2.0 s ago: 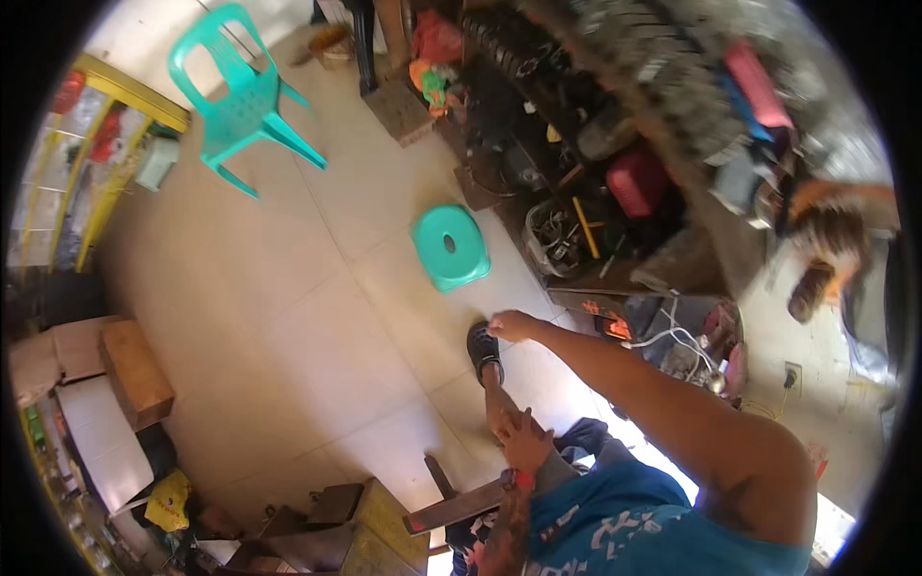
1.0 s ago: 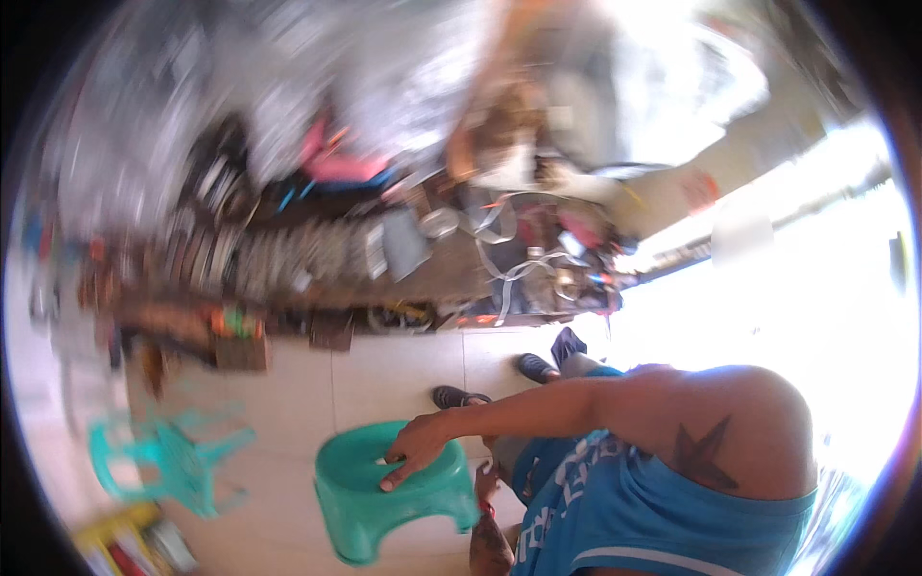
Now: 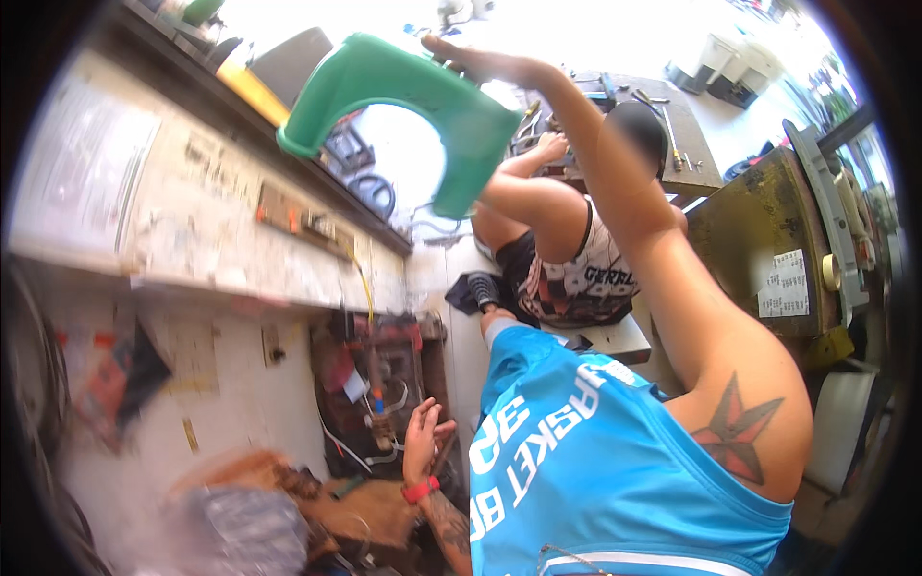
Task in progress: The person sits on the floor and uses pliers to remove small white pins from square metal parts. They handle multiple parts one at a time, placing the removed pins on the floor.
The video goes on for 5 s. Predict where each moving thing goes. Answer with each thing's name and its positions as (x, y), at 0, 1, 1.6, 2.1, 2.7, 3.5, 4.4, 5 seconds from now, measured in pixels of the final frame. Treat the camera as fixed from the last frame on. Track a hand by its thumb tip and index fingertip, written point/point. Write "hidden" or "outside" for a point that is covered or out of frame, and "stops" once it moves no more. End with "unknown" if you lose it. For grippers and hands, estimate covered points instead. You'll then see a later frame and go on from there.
green plastic stool: (403, 104) (428, 66) (373, 41) outside outside (465, 25) (510, 48) (510, 48)
yellow-handled pliers: hidden hidden (504, 48) (504, 48) (504, 48) (504, 48) (490, 45) (476, 50)
left hand: (430, 415)/(435, 406) (401, 97)/(393, 100) (364, 58)/(341, 56) (393, 3)/(371, 4) outside (471, 29)/(454, 35) (494, 60)/(486, 66) (472, 58)/(466, 62)
right hand: (421, 55)/(427, 73) (429, 60)/(433, 77) (363, 38)/(378, 56) outside (487, 12)/(497, 19) (480, 15)/(483, 17) (487, 46)/(491, 46) (472, 50)/(476, 53)

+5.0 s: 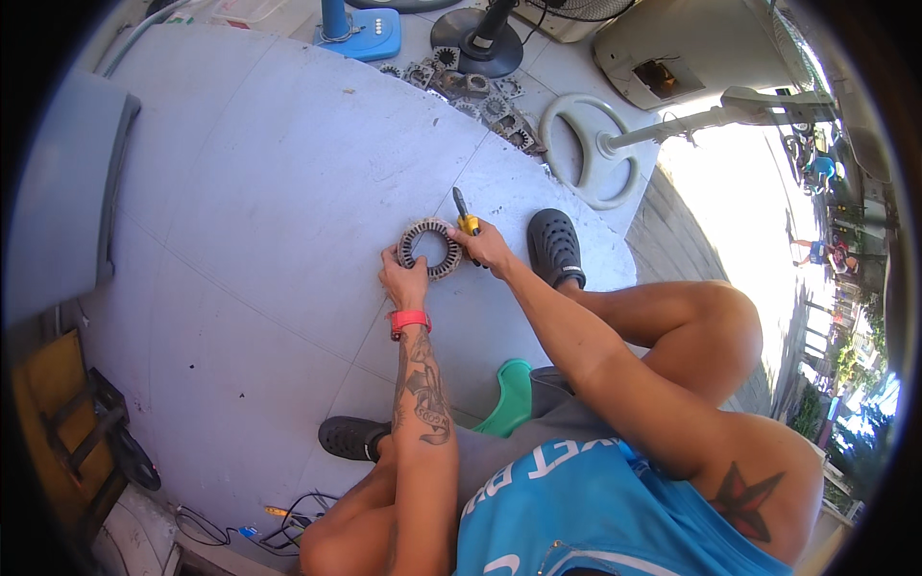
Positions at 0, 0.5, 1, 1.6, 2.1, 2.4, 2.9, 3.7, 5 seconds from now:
yellow-handled pliers: (467, 220) (412, 248) (342, 294) (441, 316) (441, 358) (444, 361) (446, 365) stops
large round slotted metal stator ring: (429, 249) (376, 300) (344, 348) (360, 418) (376, 449) (378, 451) (383, 428) (385, 424) (393, 422)
left hand: (421, 258)/(397, 248) (328, 311)/(348, 287) (299, 358)/(303, 309) (315, 466)/(305, 390) (349, 481)/(304, 403) (361, 479)/(304, 400) (358, 442)/(318, 380) (364, 429)/(326, 377) (370, 433)/(327, 376)
right hand: (445, 229)/(455, 232) (388, 271)/(395, 271) (352, 325)/(358, 302) (466, 363)/(464, 332) (473, 382)/(455, 367) (469, 388)/(460, 367) (451, 394)/(454, 370) (445, 394)/(450, 375) (444, 398)/(450, 379)

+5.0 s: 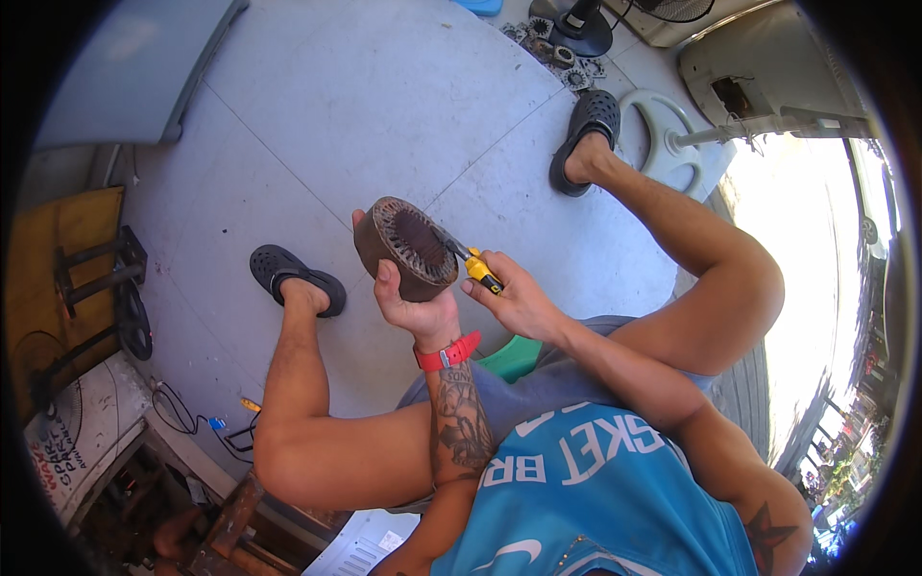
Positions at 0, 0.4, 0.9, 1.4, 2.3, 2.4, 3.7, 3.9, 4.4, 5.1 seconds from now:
yellow-handled pliers: (474, 264) (476, 262) (490, 238) (507, 268) (517, 279) (517, 280) (459, 201) (452, 195) (481, 187) (479, 195)
large round slotted metal stator ring: (408, 249) (404, 251) (377, 267) (384, 268) (396, 272) (396, 272) (392, 242) (397, 245) (415, 236) (427, 233)
left hand: (379, 265)/(358, 218) (373, 272)/(354, 216) (318, 321)/(333, 224) (337, 323)/(332, 212) (351, 319)/(349, 209) (350, 319)/(349, 210) (328, 276)/(362, 210) (325, 278)/(363, 200) (333, 268)/(383, 188) (347, 250)/(403, 183)
right hand: (463, 287)/(474, 275) (466, 285)/(473, 269) (496, 273)/(493, 241) (515, 303)/(519, 272) (523, 313)/(525, 287) (522, 315)/(525, 289) (471, 242)/(477, 207) (464, 237)/(472, 199) (498, 211)/(510, 188) (494, 223)/(515, 197)

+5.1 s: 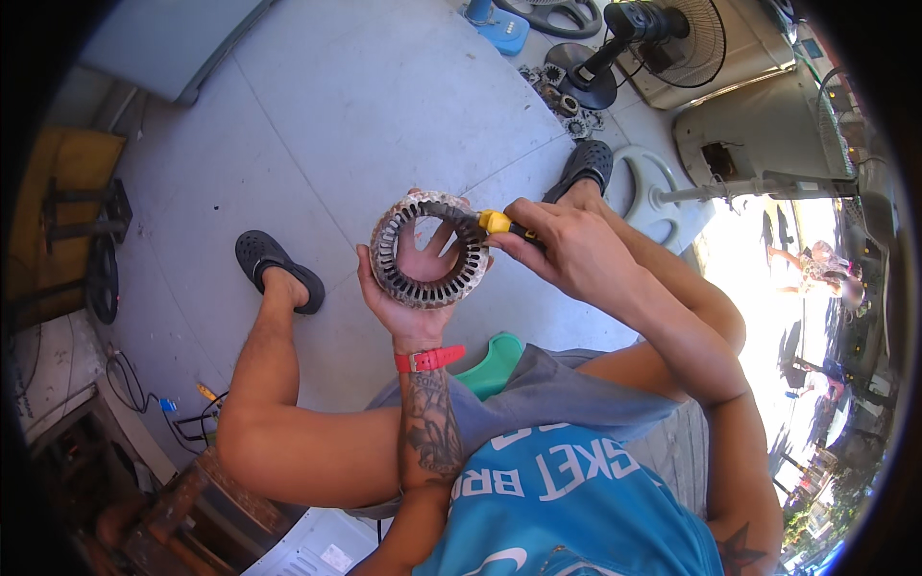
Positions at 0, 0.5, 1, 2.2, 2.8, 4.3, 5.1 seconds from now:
yellow-handled pliers: (488, 220) (501, 219) (755, 102) (574, 309) (574, 309) (560, 230) (582, 247)
large round slotted metal stator ring: (428, 249) (421, 241) (416, 228) (409, 139) (400, 131) stops
yellowish square metal stator: hidden hidden hidden (575, 157) (562, 166) (509, 191) (509, 188)
left hand: (350, 250)/(413, 198) (343, 248)/(404, 193) (342, 236)/(385, 187) (418, 162)/(404, 116) (411, 158)/(392, 114) (506, 218)/(489, 179) (515, 207)/(493, 172)
right hand: (501, 247)/(520, 227) (512, 244)/(526, 224) (744, 131)/(742, 105) (604, 213)/(607, 211) (557, 175)/(575, 177) (564, 244)/(565, 223) (578, 258)/(579, 239)

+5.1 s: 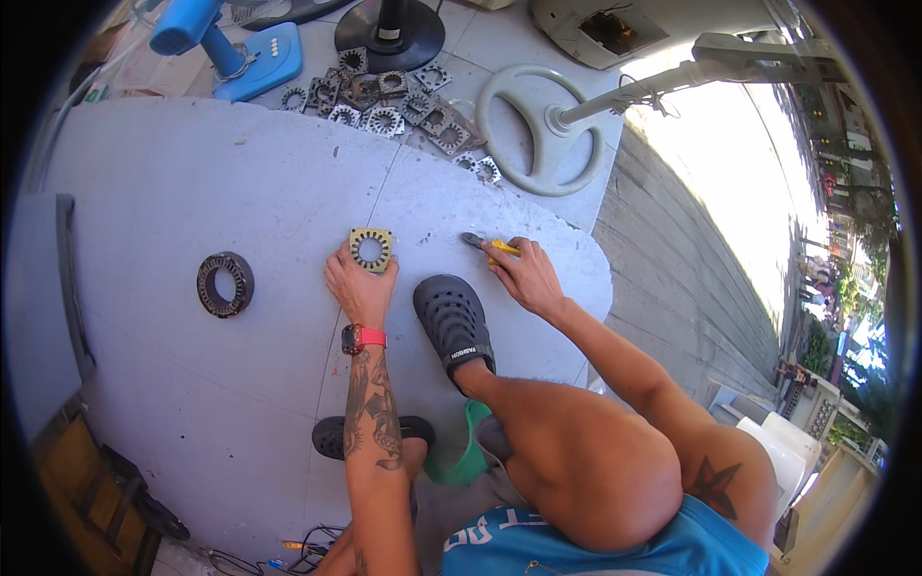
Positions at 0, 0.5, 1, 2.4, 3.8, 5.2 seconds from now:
yellow-handled pliers: (493, 246) (505, 268) (505, 268) hidden (365, 299) (349, 290)
yellowish square metal stator: (370, 249) (515, 232) (556, 268) (564, 267) stops
square metal stator with white and green inserts: (487, 170) (487, 170) (487, 170) (378, 232) (321, 322) (311, 320)
gray square metal stator: (465, 164) (465, 164) (465, 164) (391, 220) (308, 285) (308, 285)
left hand: (394, 257)/(345, 238) (454, 272)/(405, 229) (346, 311)/(317, 294) (324, 236)/(360, 209) (276, 327)/(310, 305) (277, 330)/(296, 304)
right hand: (494, 267)/(484, 244) (505, 252)/(513, 221) (546, 249)/(546, 231) (405, 252)/(378, 229) (405, 309)/(372, 293) (380, 306)/(353, 285)

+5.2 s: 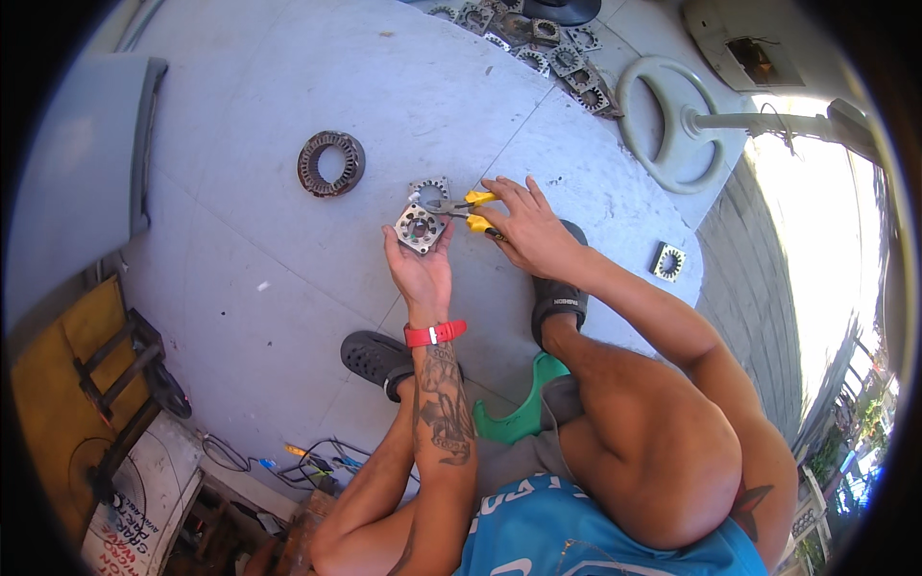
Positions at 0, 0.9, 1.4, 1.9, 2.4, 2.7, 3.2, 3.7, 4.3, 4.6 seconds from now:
yellow-handled pliers: (473, 210) (473, 209) (479, 227) (474, 203) (482, 205) (479, 222) (475, 208) (471, 207) (488, 178) (466, 198)
left hand: (381, 228)/(409, 209) (379, 234)/(415, 212) (382, 224)/(426, 206) (389, 220)/(420, 209) (394, 221)/(422, 206) (399, 219)/(427, 206) (393, 221)/(434, 212) (383, 231)/(416, 218) (377, 225)/(403, 206) (386, 220)/(409, 205)
right hand: (497, 236)/(478, 207) (495, 232)/(479, 205) (489, 247)/(492, 231) (504, 220)/(486, 195) (494, 227)/(491, 199) (483, 243)/(490, 230) (502, 224)/(491, 201) (484, 231)/(475, 204) (479, 209)/(473, 192) (492, 218)/(475, 193)

